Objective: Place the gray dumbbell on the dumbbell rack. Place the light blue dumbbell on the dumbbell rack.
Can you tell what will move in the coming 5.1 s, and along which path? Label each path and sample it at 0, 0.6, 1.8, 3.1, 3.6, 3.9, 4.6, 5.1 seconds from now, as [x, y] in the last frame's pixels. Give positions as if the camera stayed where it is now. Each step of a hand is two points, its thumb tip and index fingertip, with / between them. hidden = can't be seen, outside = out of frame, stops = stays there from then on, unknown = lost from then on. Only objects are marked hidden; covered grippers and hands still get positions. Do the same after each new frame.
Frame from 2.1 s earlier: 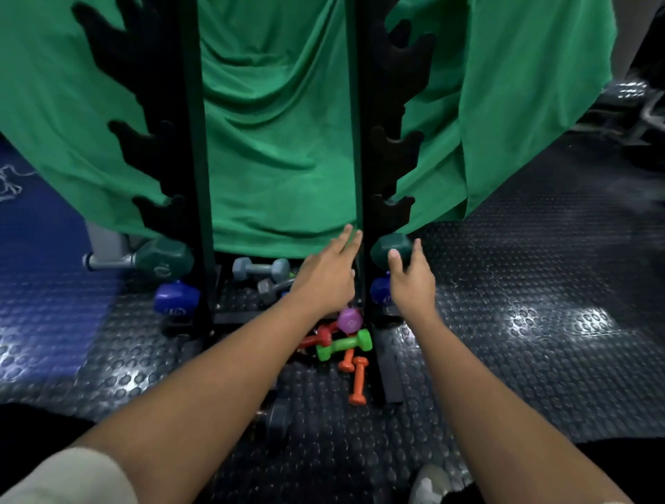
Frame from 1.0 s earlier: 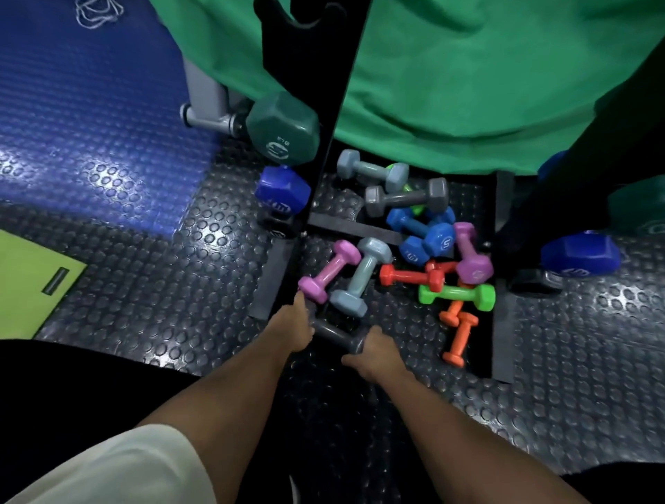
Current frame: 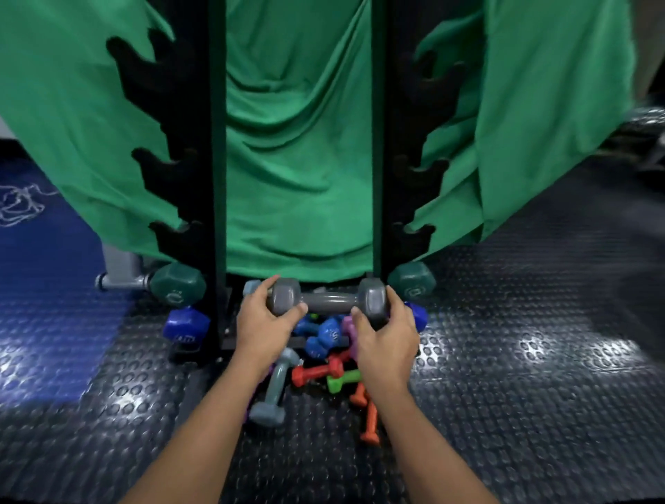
dark gray dumbbell: [329, 301] [464, 205] [431, 220] [419, 231] stops
left hand: [307, 307]/[282, 279] [431, 249]/[405, 224] [428, 235]/[427, 205] [358, 289]/[354, 238] [277, 349]/[265, 312] [269, 354]/[256, 324] [279, 393]/[252, 400] [277, 413]/[267, 405]
right hand: [358, 308]/[389, 288] [479, 196]/[502, 162] [416, 194]/[409, 188] [396, 264]/[410, 229] [326, 340]/[325, 315] [311, 342]/[309, 321] [277, 362]/[285, 347] [278, 363]/[281, 348]

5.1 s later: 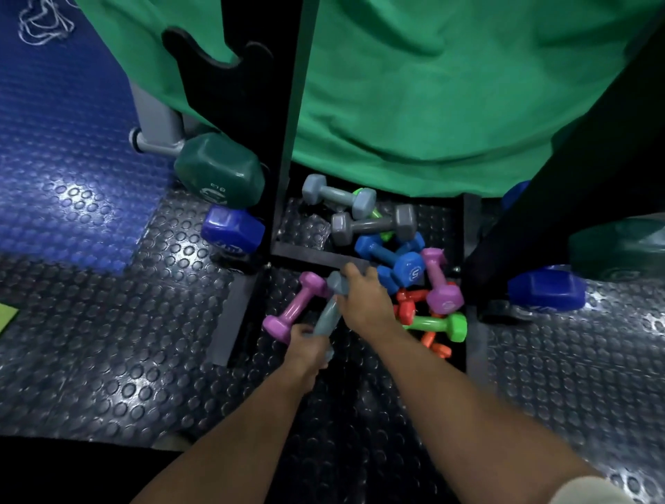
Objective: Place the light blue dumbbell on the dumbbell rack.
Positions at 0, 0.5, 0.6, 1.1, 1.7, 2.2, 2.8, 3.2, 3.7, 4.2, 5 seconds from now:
light blue dumbbell: [330, 313] [404, 251] [438, 231] outside hidden hidden outside hidden outside outside outside
left hand: [328, 348]/[317, 334] [376, 271]/[339, 230] [395, 256]/[373, 226] outside unknown
right hand: [338, 295]/[345, 276] [448, 256]/[477, 232] [492, 241]/[535, 215] unknown

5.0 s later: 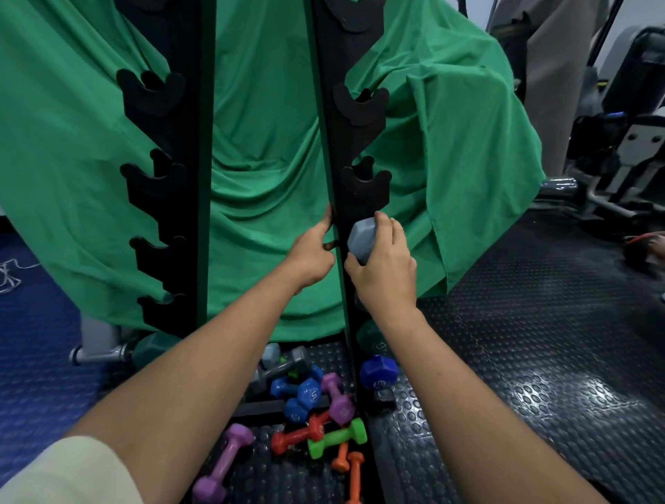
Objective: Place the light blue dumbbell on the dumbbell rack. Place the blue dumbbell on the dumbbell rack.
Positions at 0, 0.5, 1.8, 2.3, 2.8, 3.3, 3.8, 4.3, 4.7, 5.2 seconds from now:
dark gray dumbbell: [279, 370] [279, 370] [275, 365] [274, 368] [265, 442] [286, 491] [285, 498] [287, 503] [278, 495] [278, 495]
blue dumbbell: [296, 391] [296, 391] [296, 391] [296, 391] [296, 391] [296, 391] [283, 386] [297, 393] [293, 391] [276, 371]
left hand: [322, 261]/[330, 202] [325, 320]/[319, 271] [266, 379]/[253, 361] [263, 377]/[259, 372] [244, 424]/[230, 439] [276, 465]/[238, 474] [268, 491]/[237, 473] [263, 500]/[244, 483] [260, 445]/[256, 457] [254, 349]/[257, 363]
right hand: [350, 257]/[381, 215] [350, 295]/[388, 242] [287, 362]/[296, 345] [287, 371]/[298, 350] [277, 450]/[297, 423] [288, 497]/[316, 481] [271, 376]/[274, 373] [291, 400]/[307, 390] [281, 394]/[305, 391] [278, 366]/[290, 368]

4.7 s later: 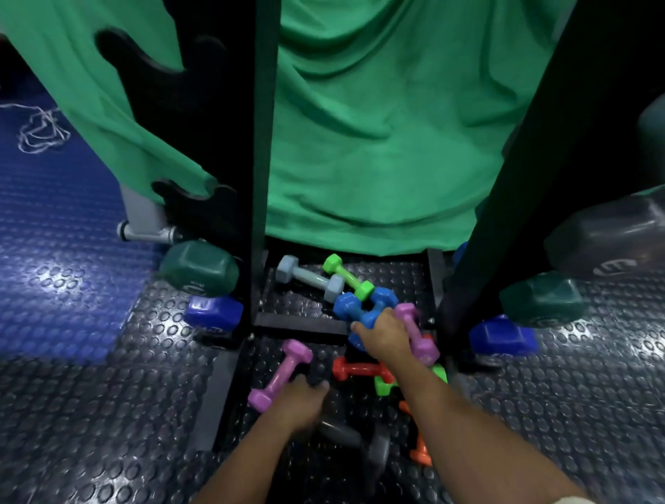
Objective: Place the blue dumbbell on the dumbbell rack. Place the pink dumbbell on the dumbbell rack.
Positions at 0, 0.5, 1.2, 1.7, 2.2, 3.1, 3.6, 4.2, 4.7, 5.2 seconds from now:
blue dumbbell: [361, 314] [354, 304] outside hidden hidden outside outside hidden hidden hidden
left hand: [324, 380]/[317, 385] [332, 275]/[330, 290] outside unknown
right hand: [352, 323]/[379, 321] [371, 315]/[383, 314] unknown

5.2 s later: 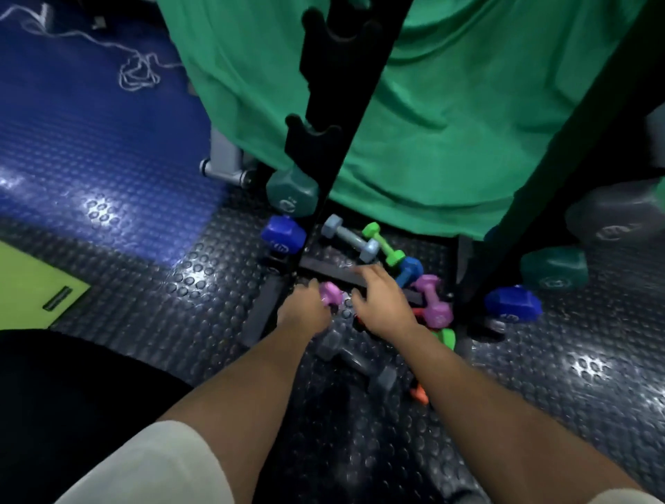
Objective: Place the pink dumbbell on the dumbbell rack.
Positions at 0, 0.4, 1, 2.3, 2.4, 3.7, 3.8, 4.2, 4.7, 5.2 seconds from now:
pink dumbbell: [328, 296] [314, 305] [316, 303] outside outside hidden outside outside outside outside
left hand: [328, 308]/[314, 286] [318, 317]/[291, 307] [308, 323]/[304, 313] outside outside outside outside outside outside unknown
right hand: [354, 291]/[355, 273] [329, 297]/[331, 291] [324, 293]/[327, 279] outside outside unknown

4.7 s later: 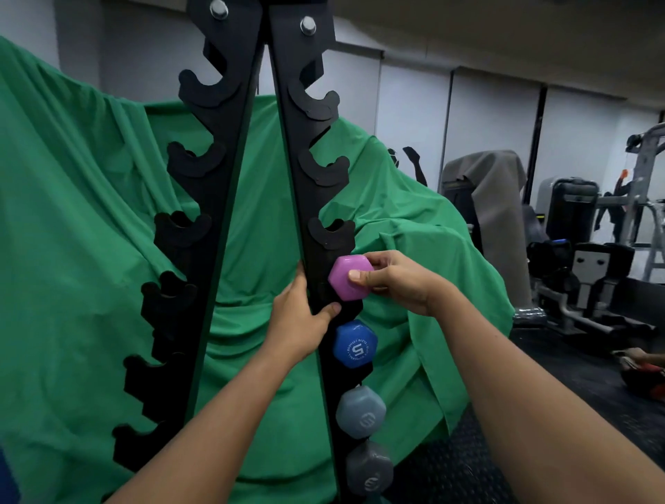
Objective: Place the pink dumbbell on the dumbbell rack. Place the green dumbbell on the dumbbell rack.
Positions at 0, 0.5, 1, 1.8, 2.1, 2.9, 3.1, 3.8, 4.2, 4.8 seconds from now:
left hand: [339, 305]/[312, 260] [336, 299]/[307, 257] [318, 375]/[283, 313] outside outside outside outside outside outside outside
right hand: [348, 279]/[343, 272] [343, 280]/[352, 265] [337, 338]/[345, 299] outside outside outside outside outside outside outside

